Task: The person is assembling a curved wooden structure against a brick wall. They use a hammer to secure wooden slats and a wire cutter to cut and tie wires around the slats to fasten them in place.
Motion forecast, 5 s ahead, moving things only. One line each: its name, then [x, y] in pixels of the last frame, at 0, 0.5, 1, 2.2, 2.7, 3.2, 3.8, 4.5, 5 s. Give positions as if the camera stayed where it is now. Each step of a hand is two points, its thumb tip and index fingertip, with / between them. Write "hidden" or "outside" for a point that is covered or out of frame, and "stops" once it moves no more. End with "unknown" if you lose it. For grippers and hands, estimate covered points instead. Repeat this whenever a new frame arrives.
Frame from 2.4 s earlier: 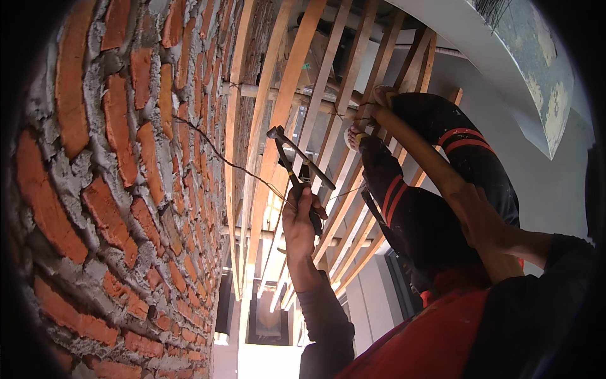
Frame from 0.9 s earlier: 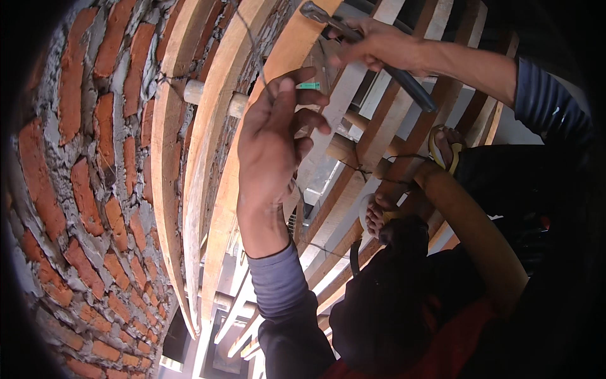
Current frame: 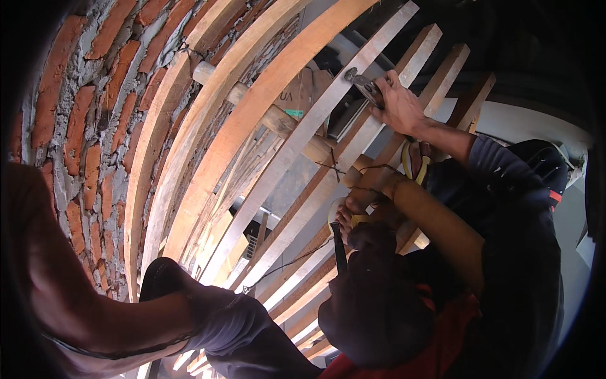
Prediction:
length of twisted dark tie wire: [216, 81] [78, 268] [69, 214] [264, 115] [342, 173] [372, 154] [386, 152] [367, 124] [403, 131]
right hand: [378, 110]/[380, 87] [302, 81]/[293, 69] [297, 122]/[248, 125] [419, 11]/[417, 2] [448, 146]/[439, 126] [391, 155]/[380, 149] [399, 147]/[403, 152] [385, 117]/[381, 113] [349, 134]/[350, 130]

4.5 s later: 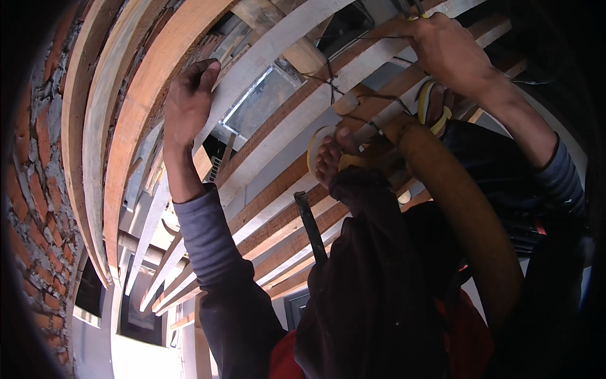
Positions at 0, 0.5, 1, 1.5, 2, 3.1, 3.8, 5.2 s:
length of twisted dark tie wire: [388, 38] [433, 64] [399, 68] [401, 66] [400, 65] [402, 64] [401, 61] [393, 68]
left hand: [215, 65]/[211, 67] [245, 48]/[249, 44] [254, 57]/[262, 42] [246, 61]/[254, 54] [261, 57]/[256, 50] [275, 49]/[266, 45] [272, 42]/[263, 46] [247, 53]/[248, 56]
right hand: [418, 37]/[411, 31] [357, 44]/[359, 41] [345, 55]/[346, 52] [333, 50]/[333, 49] [334, 45]/[334, 45] [334, 45]/[336, 47] [340, 40]/[336, 38] [339, 45]/[336, 45]

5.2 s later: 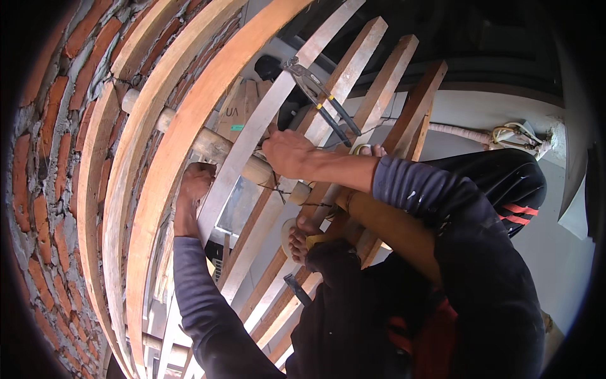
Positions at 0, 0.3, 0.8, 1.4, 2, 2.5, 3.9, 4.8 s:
length of twisted dark tie wire: [327, 148] [335, 150] [321, 152] [311, 154] [317, 150] [329, 148] [326, 149] [323, 150]
left hand: [214, 174]/[215, 176] [211, 181]/[212, 173] [206, 169]/[206, 172] [202, 168]/[207, 168] [206, 168]/[210, 165] [200, 166]/[204, 164] [215, 173]/[212, 170] [213, 170]/[212, 169]
right hand: [276, 152]/[275, 151] [290, 158]/[289, 155] [288, 156]/[287, 154] [276, 156]/[275, 151] [280, 162]/[280, 157] [275, 167]/[281, 158] [263, 153]/[274, 129] [275, 157]/[277, 155]

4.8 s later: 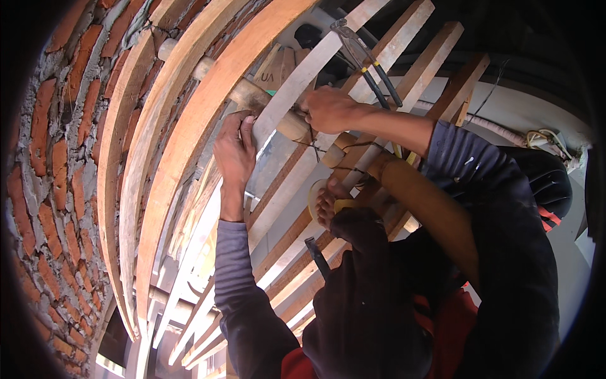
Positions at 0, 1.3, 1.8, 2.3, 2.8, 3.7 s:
length of twisted dark tie wire: [365, 114] [410, 121] [383, 88] [183, 99] [173, 107] [167, 118]
left hand: [251, 117]/[249, 117] [284, 131]/[271, 109] [279, 129]/[266, 116] [278, 121]/[274, 113] [269, 117]/[260, 117] [263, 117]/[255, 115]
right hand: [315, 115]/[316, 114] [318, 127]/[315, 122] [272, 142]/[269, 130] [258, 186]/[248, 177] [292, 117]/[292, 98] [298, 116]/[293, 109]

